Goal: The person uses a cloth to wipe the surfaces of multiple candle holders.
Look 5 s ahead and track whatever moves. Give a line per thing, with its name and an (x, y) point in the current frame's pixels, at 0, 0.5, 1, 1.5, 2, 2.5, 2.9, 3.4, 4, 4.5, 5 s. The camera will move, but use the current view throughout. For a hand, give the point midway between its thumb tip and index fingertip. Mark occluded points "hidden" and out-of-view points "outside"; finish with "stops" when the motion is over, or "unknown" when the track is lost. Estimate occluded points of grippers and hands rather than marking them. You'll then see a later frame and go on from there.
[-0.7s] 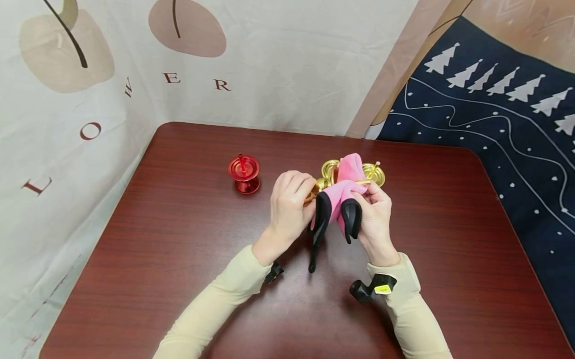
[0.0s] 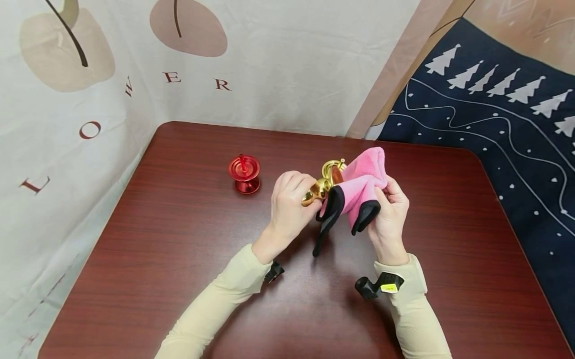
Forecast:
gold candle holder: (324, 185) (322, 182) (322, 182) (320, 175) (323, 176) (318, 173) (318, 178) (319, 179) (319, 181) (320, 185) (328, 205)
pink cloth with black trim: (357, 191) (346, 201) (350, 197) (343, 202) (338, 203) (340, 207) (344, 225) (347, 226) (342, 226) (347, 222) (357, 216)
left hand: (309, 190) (308, 186) (305, 186) (304, 181) (306, 180) (302, 177) (299, 178) (300, 180) (298, 180) (304, 188) (315, 214)
right hand: (368, 179) (354, 185) (358, 180) (352, 185) (338, 184) (343, 187) (340, 199) (342, 202) (340, 199) (348, 201) (359, 198)

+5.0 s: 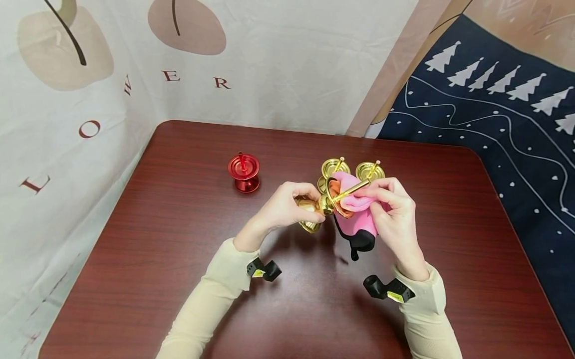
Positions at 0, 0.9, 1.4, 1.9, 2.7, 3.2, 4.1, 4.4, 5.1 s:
gold candle holder: (327, 203) (323, 190) (317, 176) (329, 173) (342, 174) (329, 162) (327, 160) (328, 159) (334, 166)
pink cloth with black trim: (356, 214) (354, 222) (342, 218) (336, 215) (339, 213) (334, 221) (333, 211) (327, 214) (328, 219)
left hand: (314, 213) (313, 199) (308, 186) (318, 190) (318, 191) (306, 178) (305, 178) (306, 177) (310, 182)
right hand: (358, 196) (361, 198) (349, 196) (344, 190) (348, 184) (336, 196) (333, 188) (330, 192) (329, 186)

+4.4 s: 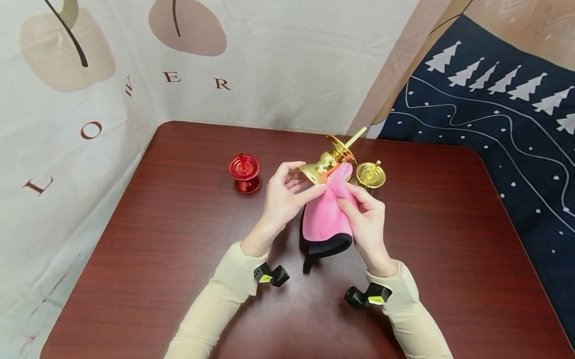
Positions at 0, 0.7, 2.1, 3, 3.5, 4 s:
gold candle holder: (329, 160) (334, 166) (327, 170) (333, 169) (332, 170) (323, 179)
left hand: (307, 178) (311, 182) (303, 181) (309, 185) (309, 183) (306, 190)

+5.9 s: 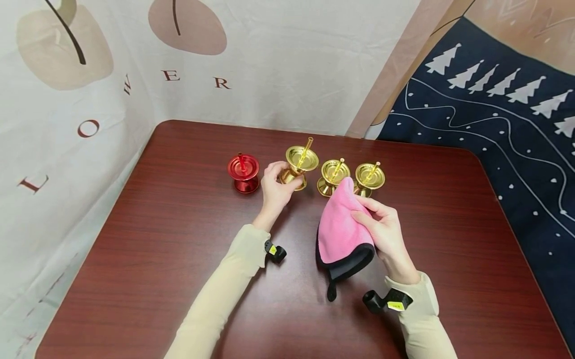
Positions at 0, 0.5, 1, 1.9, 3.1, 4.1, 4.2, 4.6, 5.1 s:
left hand: (289, 173) (289, 173) (289, 174) (286, 175) (272, 189) (233, 182) stops

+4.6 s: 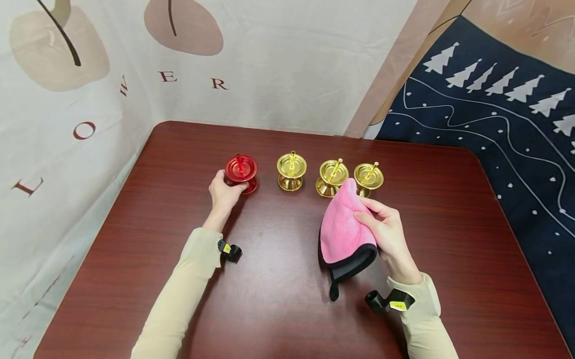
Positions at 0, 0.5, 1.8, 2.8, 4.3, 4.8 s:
red candle holder: (241, 175) (242, 174) (250, 175) (287, 182) (310, 181) (318, 183)
pink cloth with black trim: (346, 232) (345, 233) (343, 232) (335, 220) (336, 198) (337, 194)
left hand: (231, 179) (233, 180) (239, 182) (274, 189) (294, 187) (300, 189)
right hand: (349, 207) (348, 207) (346, 206) (344, 192) (341, 184) (339, 185)

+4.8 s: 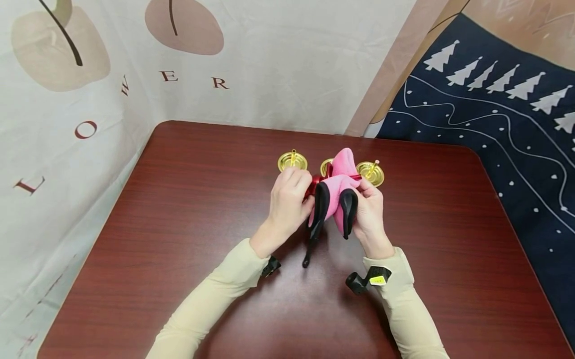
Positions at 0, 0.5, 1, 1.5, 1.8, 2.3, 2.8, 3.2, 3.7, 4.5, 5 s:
red candle holder: (319, 182) (318, 184) (316, 180) (320, 182) (314, 175) (322, 174) (319, 177) (318, 178) (318, 173) (319, 181) (325, 201)
pink cloth with black trim: (338, 192) (347, 188) (341, 194) (353, 189) (348, 199) (334, 203) (340, 204) (343, 220) (345, 221) (342, 213) (349, 196)
left hand: (300, 187) (301, 187) (296, 185) (302, 184) (298, 180) (303, 178) (301, 182) (299, 182) (297, 180) (301, 185) (311, 207)
right hand: (340, 183) (354, 176) (350, 179) (360, 176) (355, 186) (336, 185) (345, 184) (344, 196) (346, 197) (345, 197) (358, 186)

